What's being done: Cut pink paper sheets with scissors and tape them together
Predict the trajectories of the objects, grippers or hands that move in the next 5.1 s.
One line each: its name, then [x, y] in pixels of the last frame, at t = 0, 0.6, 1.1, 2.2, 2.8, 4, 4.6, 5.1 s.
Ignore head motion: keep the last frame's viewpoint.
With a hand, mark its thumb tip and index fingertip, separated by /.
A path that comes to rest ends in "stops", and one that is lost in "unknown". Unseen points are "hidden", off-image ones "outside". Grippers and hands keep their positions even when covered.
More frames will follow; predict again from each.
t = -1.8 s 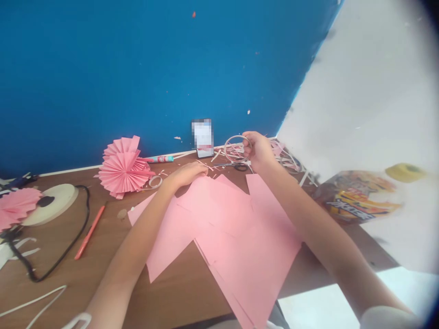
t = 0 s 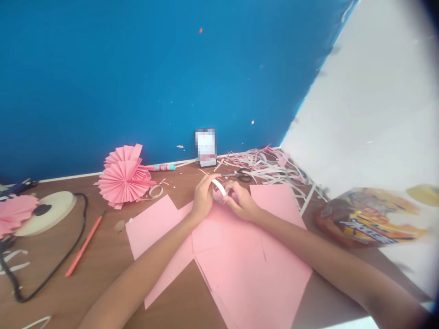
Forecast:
white tape strip: [219, 186] [221, 186] [223, 187] [220, 186] [223, 184] [221, 191] [221, 196] [222, 197]
left hand: [216, 183]/[223, 174] [220, 185]/[220, 171] [219, 181]/[221, 178] [216, 184]/[221, 176] [217, 177]/[216, 180] [192, 199]/[187, 203] [191, 203]/[186, 207] [190, 205]/[185, 209]
right hand: [225, 197]/[227, 192] [221, 204]/[221, 183] [222, 202]/[231, 182] [228, 197]/[224, 198] [228, 197]/[224, 198] [251, 183]/[258, 189] [257, 187]/[263, 193] [256, 190]/[257, 189]

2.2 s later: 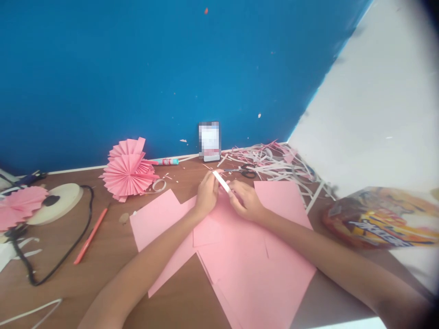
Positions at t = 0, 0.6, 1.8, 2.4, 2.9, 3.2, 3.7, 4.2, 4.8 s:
white tape strip: [222, 182] [225, 179] [223, 186] [223, 191] stops
left hand: [218, 179]/[223, 171] [219, 173]/[218, 176] [194, 194]/[188, 198] [192, 198]/[187, 201] stops
right hand: [231, 193]/[226, 194] [230, 193]/[226, 193] [254, 179]/[261, 185] [260, 183]/[267, 190] [259, 186]/[261, 185] [260, 186]/[258, 183] [257, 187]/[256, 185] stops

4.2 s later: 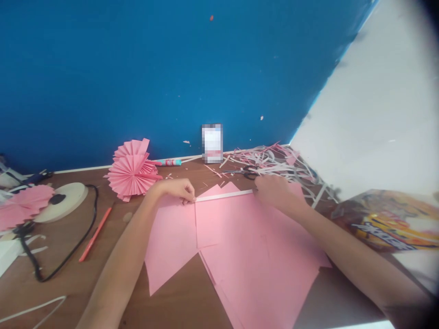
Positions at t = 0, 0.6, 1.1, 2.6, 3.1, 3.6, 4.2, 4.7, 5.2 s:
pink paper half sheet: [227, 219] [228, 219] [227, 218] [220, 212] [211, 208] [212, 210] [211, 215] stops
white tape strip: [224, 196] [225, 195] [225, 196] [211, 188] [196, 191] [197, 192] [196, 196] stops
left hand: [194, 201]/[189, 204] [194, 201]/[189, 204] [195, 201]/[190, 202] [234, 183]/[235, 185] [233, 188]/[232, 190] [233, 187]/[232, 192] [232, 189]/[231, 193] [232, 184]/[234, 190] [230, 190]/[235, 186]
right hand: [261, 188]/[260, 187] [262, 187]/[260, 189] [262, 189]/[260, 189] [247, 179]/[246, 182] [246, 185]/[238, 186] [243, 185]/[239, 186] [251, 179]/[245, 178] [247, 177]/[237, 167] [256, 166]/[248, 159]

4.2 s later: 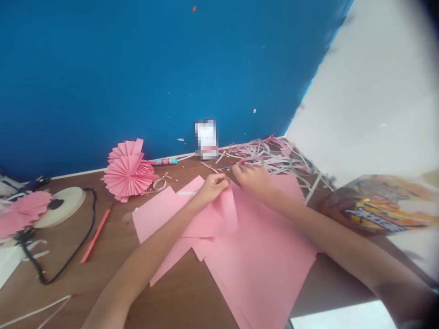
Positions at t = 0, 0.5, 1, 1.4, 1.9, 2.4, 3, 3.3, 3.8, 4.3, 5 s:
pink paper half sheet: [208, 211] [208, 209] [208, 210] [208, 210] [216, 193] [218, 194] [222, 194] [225, 190] [207, 198] [200, 212] [204, 214]
white tape strip: [191, 193] [191, 192] [190, 192] [189, 193] [217, 177] [217, 176] [219, 172] [223, 170] [211, 174] hidden hidden
left hand: [227, 184]/[226, 188] [227, 179]/[230, 185] [226, 185]/[230, 181] [228, 185]/[228, 176] [257, 224]/[284, 222] [245, 258]/[264, 255] [190, 163]/[194, 159] [219, 179]/[225, 172] [202, 162]/[202, 169] [220, 179]/[221, 183] [226, 183]/[227, 186]
right hand: [245, 174]/[240, 173] [241, 171]/[231, 162] [250, 160]/[242, 153] [235, 173]/[232, 170] [242, 177]/[235, 175] [242, 177]/[233, 172] [248, 171]/[245, 171] [250, 169]/[247, 169] [246, 171]/[242, 168] [237, 173]/[232, 172] [233, 185]/[231, 187]

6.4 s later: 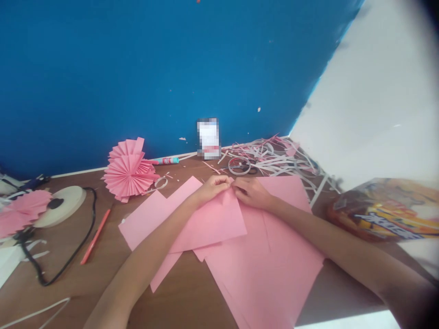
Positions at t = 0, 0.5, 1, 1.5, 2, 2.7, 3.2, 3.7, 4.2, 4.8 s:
pink paper half sheet: [208, 218] [212, 221] [209, 222] [209, 220] [209, 224] [214, 229] [213, 232] [210, 232] [215, 239] [222, 242]
left hand: [231, 186]/[227, 191] [230, 184]/[229, 189] [230, 183]/[229, 188] [231, 189]/[230, 194] [232, 190]/[229, 195] [233, 191]/[231, 195] [234, 194]/[230, 198] [232, 196]/[232, 200] [233, 198]/[229, 202] [235, 196]/[233, 199]
right hand: [237, 189]/[234, 193] [236, 185]/[234, 189] [235, 182]/[232, 187] [237, 189]/[237, 192] [239, 192]/[240, 195] [238, 191]/[237, 194] [241, 195]/[242, 199] [239, 198]/[241, 202] [242, 183]/[241, 186] [239, 195]/[238, 198]

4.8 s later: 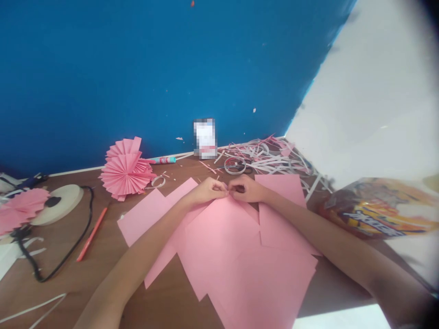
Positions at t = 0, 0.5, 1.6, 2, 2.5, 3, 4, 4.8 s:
pink paper half sheet: [215, 239] [211, 239] [193, 233] [193, 234] [191, 237] [189, 235] [201, 230] [202, 228]
left hand: [229, 195]/[227, 197] [228, 199]/[225, 201] [216, 209]/[214, 209] [217, 210]/[216, 211] [216, 214]/[215, 214] [216, 211]/[216, 212] [224, 197]/[223, 195] [222, 192]/[222, 192]
right hand: [234, 194]/[233, 196] [232, 197]/[237, 200] [223, 208]/[226, 211] [223, 208]/[228, 212] [224, 210]/[228, 214] [227, 208]/[222, 210] [229, 194]/[232, 197] [229, 190]/[232, 193]

